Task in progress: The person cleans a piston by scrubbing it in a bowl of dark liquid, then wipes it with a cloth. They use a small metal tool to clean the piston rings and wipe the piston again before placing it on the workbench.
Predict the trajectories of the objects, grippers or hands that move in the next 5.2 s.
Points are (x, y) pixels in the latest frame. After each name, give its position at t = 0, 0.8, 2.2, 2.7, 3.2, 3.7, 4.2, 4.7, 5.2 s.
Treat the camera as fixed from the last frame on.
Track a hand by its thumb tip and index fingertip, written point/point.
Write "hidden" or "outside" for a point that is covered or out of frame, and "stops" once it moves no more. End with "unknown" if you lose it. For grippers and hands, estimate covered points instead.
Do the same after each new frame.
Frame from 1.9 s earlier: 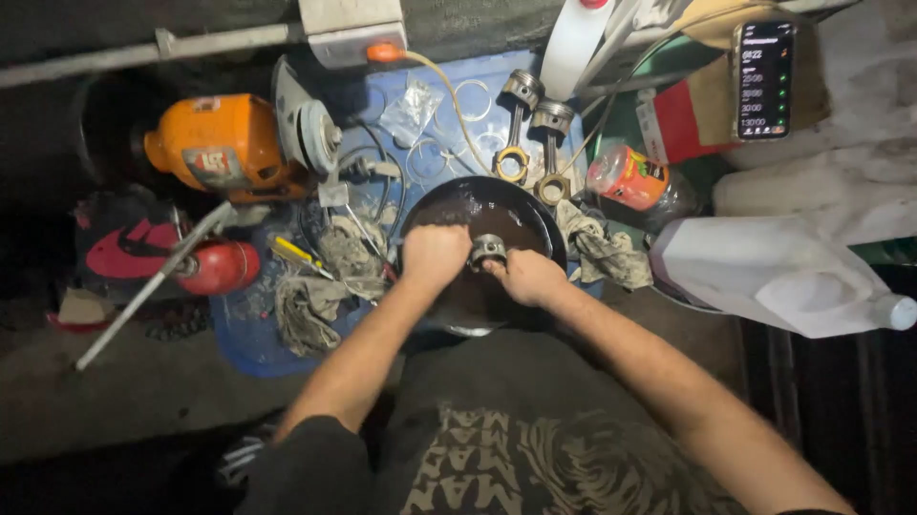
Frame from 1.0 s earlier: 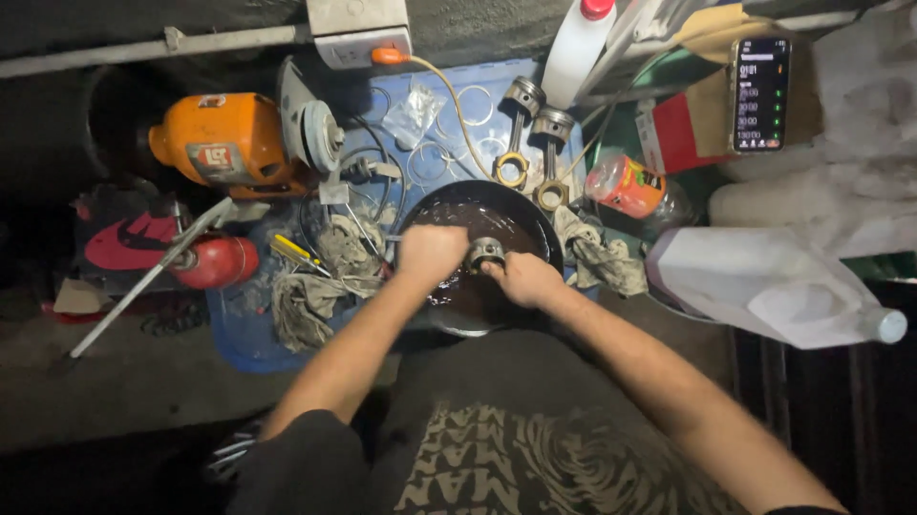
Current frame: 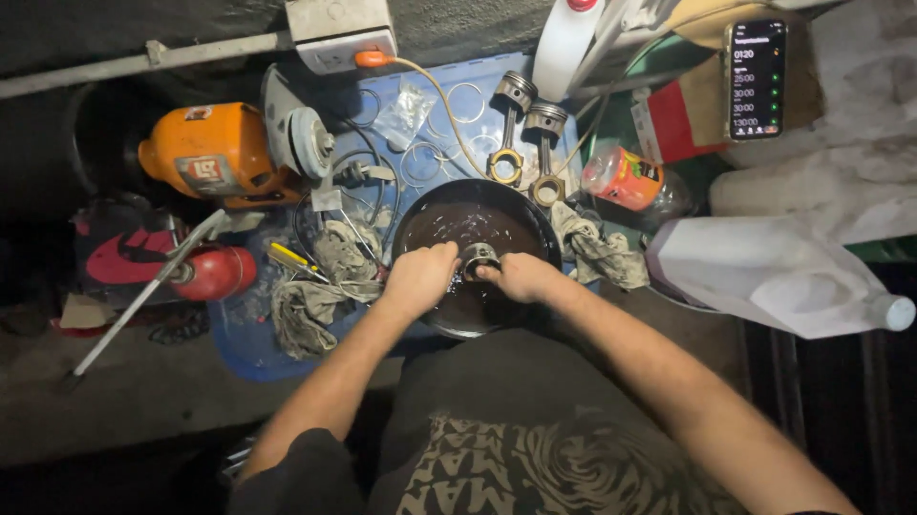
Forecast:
small wire brush: (457, 262) (464, 271) (441, 264) (424, 273) (442, 264) (445, 266) (437, 270) (438, 264) (453, 258)
left hand: (459, 259)/(444, 262) (458, 274)/(454, 276) (469, 259)/(466, 262) (450, 268)/(448, 272) (467, 257)/(465, 263) (469, 260)/(463, 268) (465, 260)/(458, 267) (473, 257)/(462, 265) (485, 254)/(474, 264)
right hand: (477, 266)/(501, 277) (479, 281)/(504, 284) stops

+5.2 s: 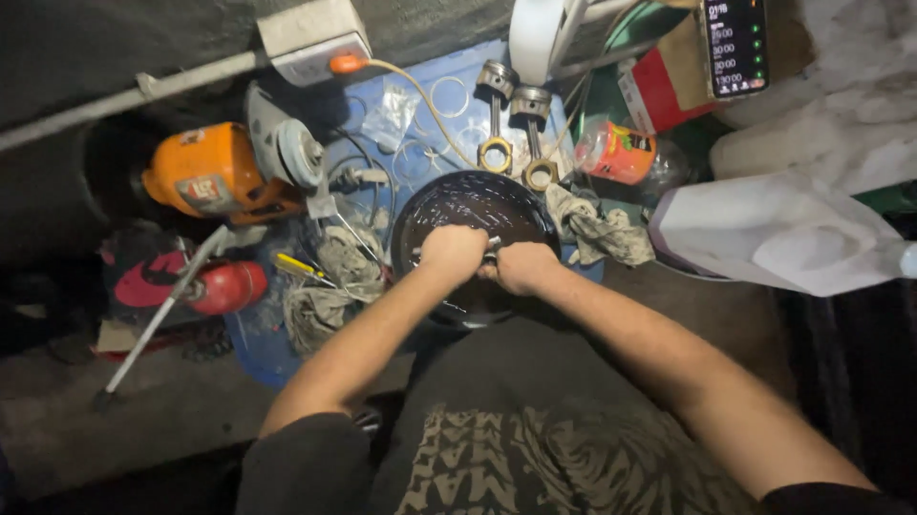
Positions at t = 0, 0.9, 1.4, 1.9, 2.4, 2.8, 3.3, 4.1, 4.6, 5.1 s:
small wire brush: (451, 250) (426, 266) (444, 254) (430, 276) (434, 265) (422, 258) (432, 260) (441, 253) (442, 234) (449, 250)
left hand: (483, 244)/(473, 255) (451, 256)/(446, 264) (467, 245)/(462, 253) (417, 272)/(414, 283) (448, 266)/(436, 270) (445, 247)/(434, 257) (442, 248)/(440, 252) (445, 243)/(437, 251) (480, 231)/(467, 236) (476, 246)/(474, 246)

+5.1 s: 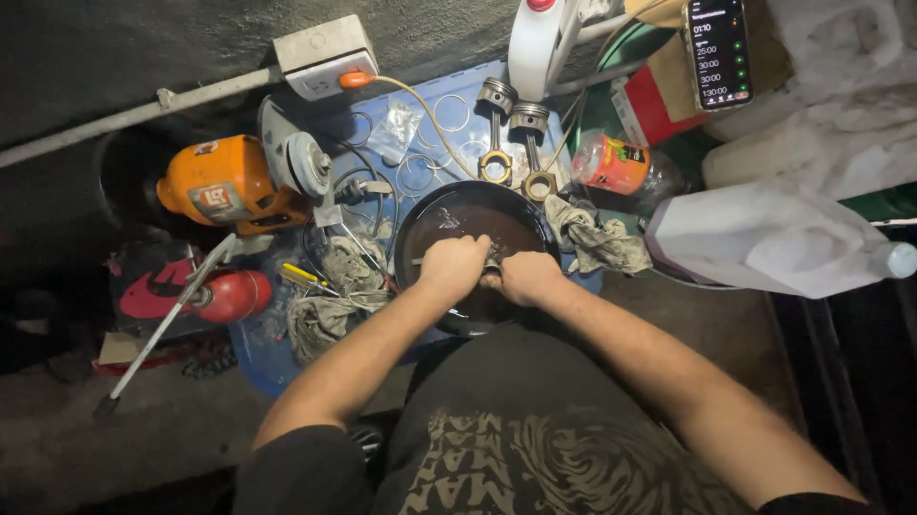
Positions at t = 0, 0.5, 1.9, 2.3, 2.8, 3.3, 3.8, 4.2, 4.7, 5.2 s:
small wire brush: (451, 257) (451, 260) (458, 265) (452, 270) (442, 267) (460, 221) stops
left hand: (478, 253)/(476, 253) (479, 260)/(472, 256) (475, 262)/(472, 264) (478, 267)/(475, 267) (474, 260)/(465, 262) (493, 242)/(482, 239) (493, 243)/(481, 242) (489, 239)/(478, 242) (489, 230)/(478, 228) (490, 238)/(481, 242)

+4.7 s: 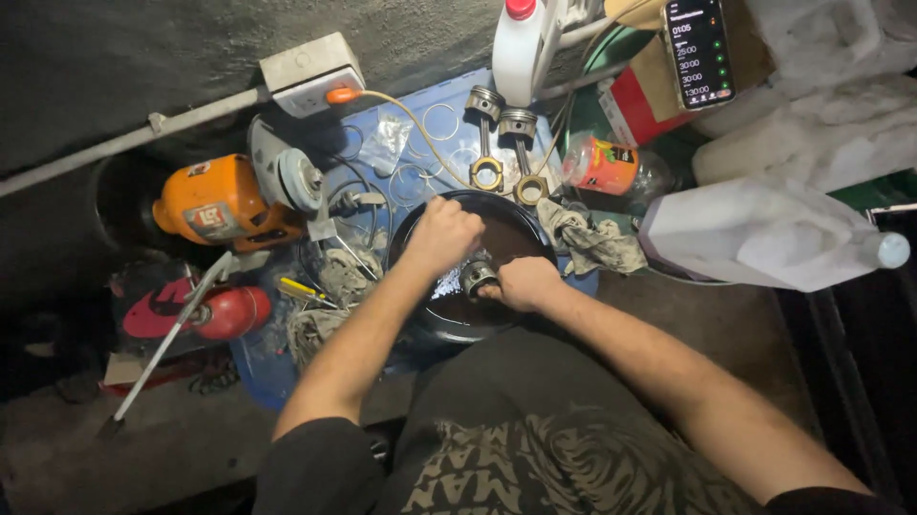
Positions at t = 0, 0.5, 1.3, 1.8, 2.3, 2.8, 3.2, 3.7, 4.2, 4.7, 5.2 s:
metal piston with connecting rod: (480, 278) (485, 277) (483, 274) (488, 273) (493, 281) (488, 271) (479, 273) (478, 273) (475, 274) (468, 258) (450, 250)
small wire brush: (450, 232) (450, 231) (446, 267) (450, 273) (459, 264) (453, 266) (448, 280) (438, 280) (426, 281) (414, 254) hidden
left hand: (481, 234)/(470, 233) (484, 242)/(474, 246) (465, 265)/(456, 265) (467, 271)/(460, 274) (482, 263)/(478, 267) (469, 271)/(465, 275) (442, 284)/(437, 292) (448, 278)/(445, 282) (439, 280)/(436, 289) (423, 256)/(423, 247) (463, 290)/(455, 278)
right hand: (479, 291)/(513, 292) (482, 289)/(511, 289) (481, 287)/(511, 289) (480, 288)/(510, 287) (489, 284)/(512, 291) (490, 284)/(512, 287) (482, 284)/(511, 287) (481, 284)/(509, 288) (478, 283)/(506, 287) (477, 275)/(488, 265) (467, 276)/(465, 262)

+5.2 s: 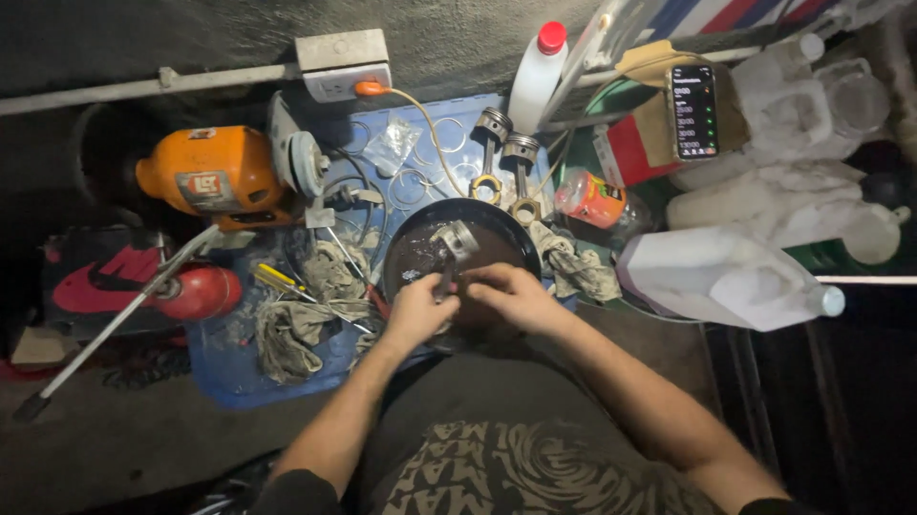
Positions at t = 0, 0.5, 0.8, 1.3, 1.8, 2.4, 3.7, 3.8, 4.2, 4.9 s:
metal piston with connecting rod: (451, 260) (440, 262) (443, 271) (525, 295) (522, 314) (546, 298) (516, 316) (515, 313) (549, 318) (499, 258)
stained grey-beige cloth: (573, 265) (571, 270) (613, 269) (534, 229) (526, 278) (490, 266) (509, 285) (516, 288) (566, 298) (567, 327)
left hand: (457, 301)/(450, 289) (440, 305)/(438, 302) (440, 312)/(438, 309) (512, 319)/(493, 326) (508, 331)/(485, 322) (507, 324)/(488, 315) (505, 325)/(482, 311) (506, 324)/(481, 308) (503, 327)/(480, 315) (469, 276)/(437, 282)
right hand: (469, 287)/(466, 274) (587, 265)/(586, 267) (641, 260)/(628, 252) (549, 309)/(560, 256) (527, 320)/(520, 278) (603, 273)/(519, 253) (532, 343)/(514, 308) (526, 326)/(518, 297) (551, 255)/(531, 286) (597, 282)/(542, 342)

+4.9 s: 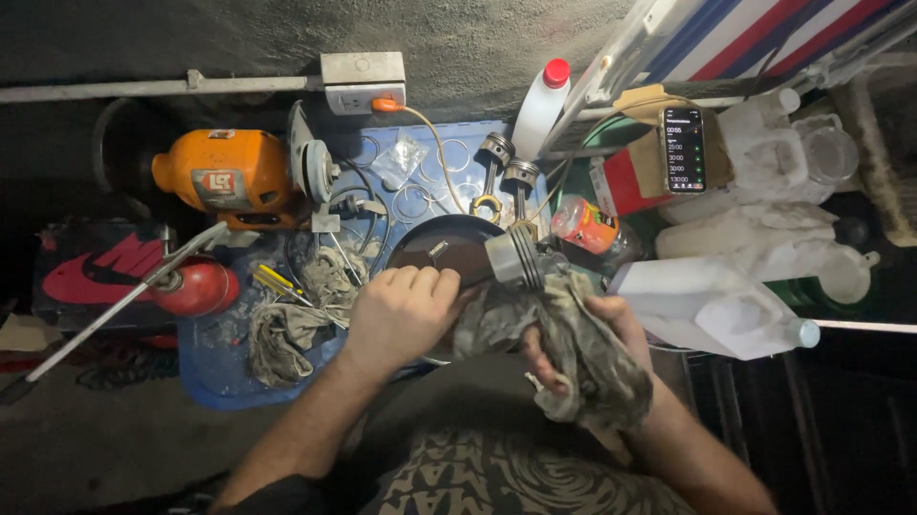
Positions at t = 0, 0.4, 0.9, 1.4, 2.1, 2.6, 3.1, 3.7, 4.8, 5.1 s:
metal piston with connecting rod: (502, 270) (501, 271) (508, 306) (520, 302) (512, 314) (515, 306) (521, 315) (526, 320) (514, 260) (511, 263)
stained grey-beige cloth: (562, 340) (572, 246) (525, 281) (545, 263) (531, 277) (534, 280) (549, 279) (564, 291) (514, 249) (511, 257)
left hand: (472, 285)/(441, 289) (478, 315)/(460, 307) (486, 328)/(462, 323) (496, 332)/(472, 331) (501, 330)/(478, 325) (501, 328)/(476, 326) (507, 336)/(478, 327) (510, 352)/(478, 366) (502, 303)/(490, 308) (497, 299)/(489, 305)
right hand: (592, 298)/(538, 353) (543, 324)/(557, 283) (513, 285)/(531, 258) (575, 222)/(539, 220) (522, 282)/(526, 259) (521, 302)/(535, 258) (553, 258)/(562, 211) (575, 317)/(579, 254) (542, 234)/(524, 213) (541, 233)/(512, 223)

